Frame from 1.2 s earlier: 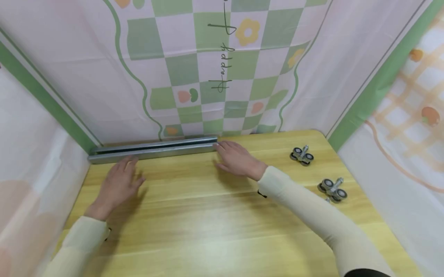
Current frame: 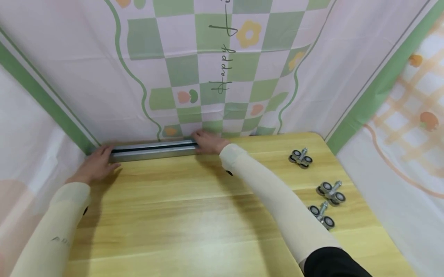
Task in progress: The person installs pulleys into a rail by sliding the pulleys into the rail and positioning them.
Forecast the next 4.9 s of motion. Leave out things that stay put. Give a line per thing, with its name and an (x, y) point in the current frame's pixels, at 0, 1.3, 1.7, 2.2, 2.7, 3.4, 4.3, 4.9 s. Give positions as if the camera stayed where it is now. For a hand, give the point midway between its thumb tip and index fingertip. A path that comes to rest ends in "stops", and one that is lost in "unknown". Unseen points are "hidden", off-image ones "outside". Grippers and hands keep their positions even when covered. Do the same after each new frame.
long metal channel rail: (154, 151) (152, 152) (153, 153) (154, 156) (160, 161) (177, 177) (193, 191) (194, 193)
left hand: (127, 155) (132, 152) (133, 154) (132, 161) (140, 167) (154, 181) (166, 196) (167, 198)
right hand: (202, 143) (205, 147) (204, 147) (207, 151) (216, 155) (236, 170) (251, 185) (251, 188)

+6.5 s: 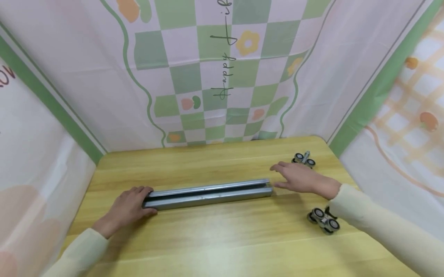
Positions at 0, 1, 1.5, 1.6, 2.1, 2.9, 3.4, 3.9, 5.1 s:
four-wheel metal pulley with bolt: (324, 220) (324, 220) (324, 220) (324, 220) (324, 220) (322, 220) (321, 220) (322, 221) (319, 228)
right hand: (281, 178) (327, 197) (335, 208) (335, 209) (335, 210) (331, 206) (332, 207) (334, 205) (334, 214)

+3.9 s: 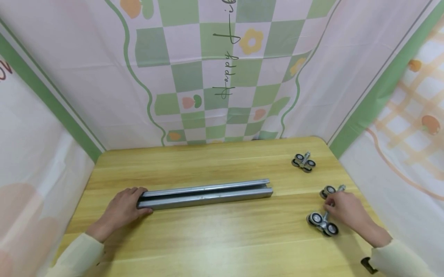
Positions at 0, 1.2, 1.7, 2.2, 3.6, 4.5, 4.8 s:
four-wheel metal pulley with bolt: (323, 223) (320, 230) (317, 233) stops
right hand: (335, 207) (334, 216) (330, 224) (328, 225) (323, 232) stops

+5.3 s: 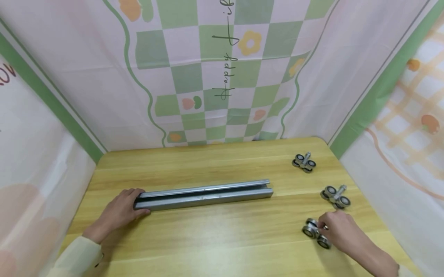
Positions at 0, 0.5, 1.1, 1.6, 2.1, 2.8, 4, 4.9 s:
four-wheel metal pulley with bolt: (317, 232) (316, 224) (307, 204) (295, 193) (287, 190) (282, 190) (277, 190) (269, 189)
right hand: (327, 230) (327, 222) (316, 202) (305, 190) (297, 186) (290, 186) (286, 185) (281, 184)

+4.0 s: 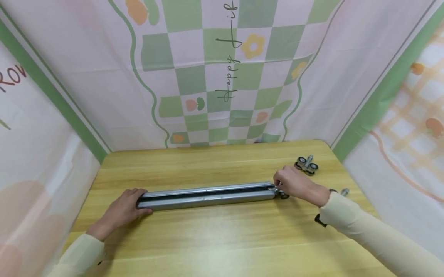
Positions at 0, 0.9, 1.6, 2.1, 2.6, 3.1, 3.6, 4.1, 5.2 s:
four-wheel metal pulley with bolt: (278, 192) (271, 190) (266, 190) (261, 190) (255, 190) (252, 191) (249, 191) (243, 191) (231, 192)
right hand: (288, 187) (283, 185) (279, 185) (273, 187) (267, 187) (264, 187) (261, 187) (256, 187) (243, 189)

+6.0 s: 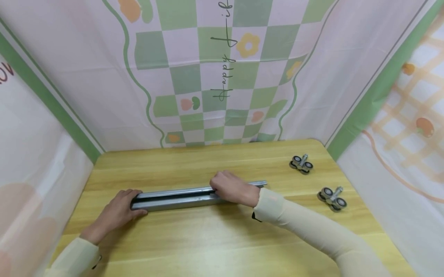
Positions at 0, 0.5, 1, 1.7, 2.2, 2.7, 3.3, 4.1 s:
four-wheel metal pulley with bolt: (215, 193) (209, 194) (202, 195) (198, 195) (198, 195) (199, 194) stops
left hand: (154, 202) (154, 202) (154, 202) (154, 202) (154, 202) (154, 202) (158, 194) (175, 182)
right hand: (227, 189) (221, 189) (215, 189) (210, 188) (210, 189) (205, 192) (225, 185) (248, 187)

